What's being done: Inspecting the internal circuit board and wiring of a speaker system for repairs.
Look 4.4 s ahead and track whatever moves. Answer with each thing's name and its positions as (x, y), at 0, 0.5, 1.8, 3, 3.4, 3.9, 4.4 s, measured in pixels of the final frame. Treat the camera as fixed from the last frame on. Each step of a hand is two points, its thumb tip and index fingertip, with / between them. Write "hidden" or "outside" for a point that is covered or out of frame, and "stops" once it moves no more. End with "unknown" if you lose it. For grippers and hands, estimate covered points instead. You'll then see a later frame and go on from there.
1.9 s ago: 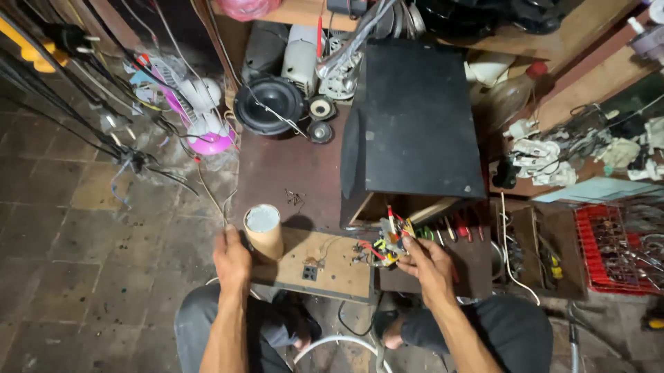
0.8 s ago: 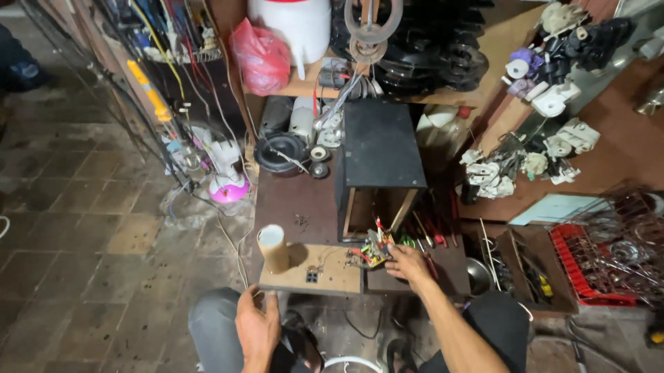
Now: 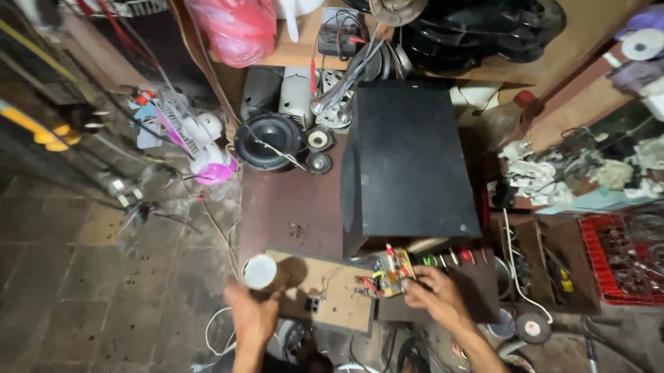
small circuit board with wires: (392, 273) (382, 275) (378, 282) (365, 270) (356, 273) stops
wooden speaker back panel with cardboard tube: (316, 291) (300, 294) stops
left hand: (280, 293)/(247, 282) (357, 296)/(353, 296) (369, 314)/(359, 300) (364, 276)/(354, 271) (347, 276)/(341, 269) (339, 275)/(344, 269) (338, 271)/(344, 268)
right hand: (406, 283)/(408, 272) (398, 284)/(400, 275) (397, 296)/(392, 281) (380, 296)/(380, 271) (366, 299)/(367, 276) (358, 295)/(379, 256) (351, 301)/(375, 255)

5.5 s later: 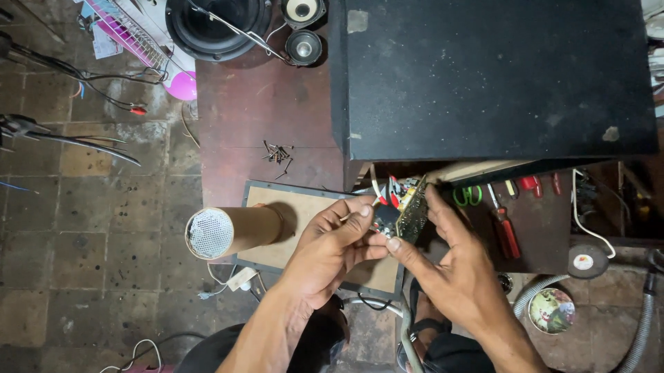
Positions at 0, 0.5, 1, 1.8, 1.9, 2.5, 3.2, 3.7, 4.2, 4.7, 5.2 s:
small circuit board with wires: (400, 211) (402, 208) (409, 213) (418, 203) (418, 204) (413, 202) (410, 202) (412, 202) (414, 202) (421, 202) (425, 203)
left hand: (371, 214)/(378, 203) (386, 230)/(379, 207) (396, 248)/(384, 211) (389, 224)/(389, 202) (391, 224)/(389, 202) (390, 226)/(380, 193) (385, 214)/(379, 192) (385, 218)/(380, 192) (392, 224)/(385, 197) (410, 235)/(392, 208) (418, 241)/(396, 215)
right hand: (396, 246)/(431, 183) (407, 241)/(426, 188) (415, 259)/(435, 184) (425, 235)/(422, 193) (426, 236)/(418, 197) (422, 235)/(413, 201) (415, 231)/(409, 203) (416, 232)/(410, 203) (417, 234)/(409, 206) (427, 237)/(417, 207) (428, 246)/(417, 220)

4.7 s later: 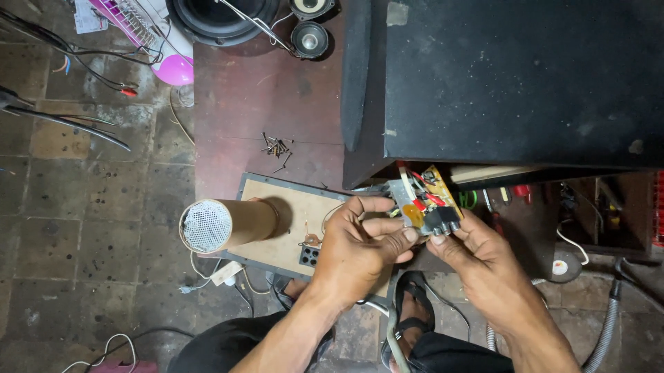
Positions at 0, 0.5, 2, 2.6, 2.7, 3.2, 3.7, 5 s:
left hand: (414, 236)/(396, 208) (422, 241)/(400, 215) (421, 251)/(396, 237) (420, 251)/(396, 237) (421, 250)/(396, 236) (416, 244)/(402, 229) (406, 233)/(390, 210) (400, 210)/(399, 199)

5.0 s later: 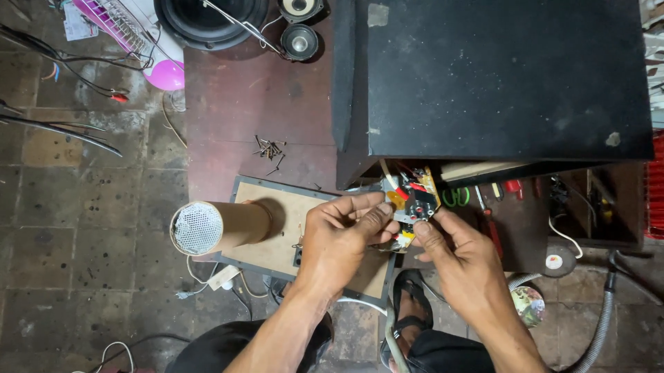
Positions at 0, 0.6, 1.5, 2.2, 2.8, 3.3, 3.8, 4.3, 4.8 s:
right hand: (420, 226)/(415, 211) (414, 225)/(434, 208) (416, 226)/(428, 207) (417, 224)/(427, 206) (418, 222)/(425, 208) (420, 219)/(430, 206) (423, 218)/(420, 208) stops

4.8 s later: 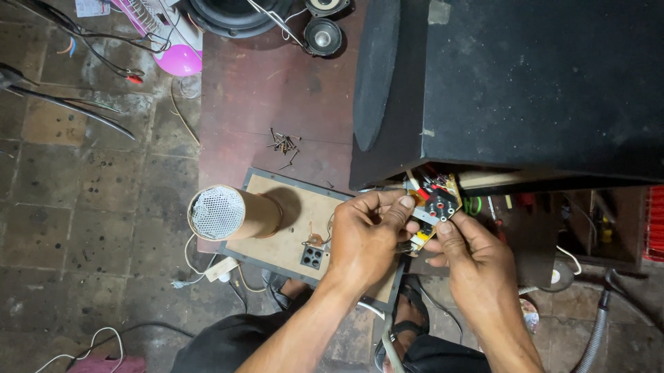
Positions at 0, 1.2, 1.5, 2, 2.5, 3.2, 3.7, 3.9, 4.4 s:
small circuit board with wires: (433, 203) (422, 208) (420, 209) (426, 209) (427, 202) stops
left hand: (412, 200)/(418, 198) (410, 206)/(407, 187) (407, 201)/(403, 187) (420, 201)/(403, 189) (431, 221)/(408, 197) (422, 231)/(399, 193) (424, 233)/(401, 194) (426, 233)/(402, 194) (392, 239)/(397, 195)
right hand: (441, 223)/(438, 214) (437, 242)/(443, 203) (455, 265)/(456, 230) (445, 256)/(448, 229) (419, 233)/(425, 211) (417, 233)/(427, 218) (415, 233)/(423, 216) (418, 234)/(424, 216) (422, 230)/(431, 214)

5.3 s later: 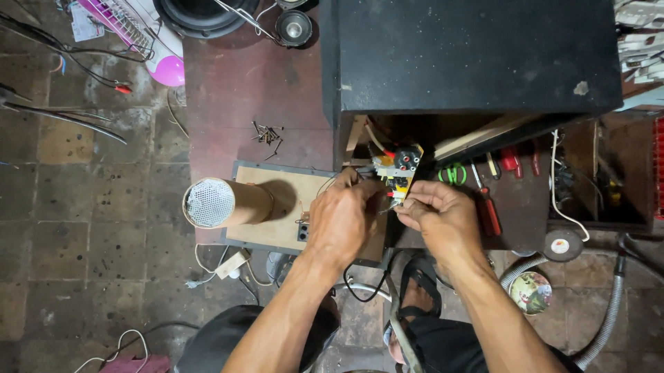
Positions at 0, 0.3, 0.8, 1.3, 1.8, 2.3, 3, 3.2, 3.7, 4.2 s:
left hand: (376, 207)/(385, 196) (365, 198)/(364, 188) (342, 214)/(340, 195) (338, 211)/(347, 197) (349, 218)/(357, 221) (362, 217)/(369, 225) (361, 215)/(362, 209) (372, 212)/(365, 203) (389, 183)/(380, 179) (387, 181)/(381, 180)
right hand: (406, 203)/(412, 186) (405, 204)/(411, 188) (407, 205)/(412, 190) (406, 206)/(410, 191) (404, 210)/(410, 191) (399, 214)/(410, 189) (401, 215)/(408, 190) (401, 213)/(408, 188) (407, 203)/(405, 188) (408, 186)/(420, 171)

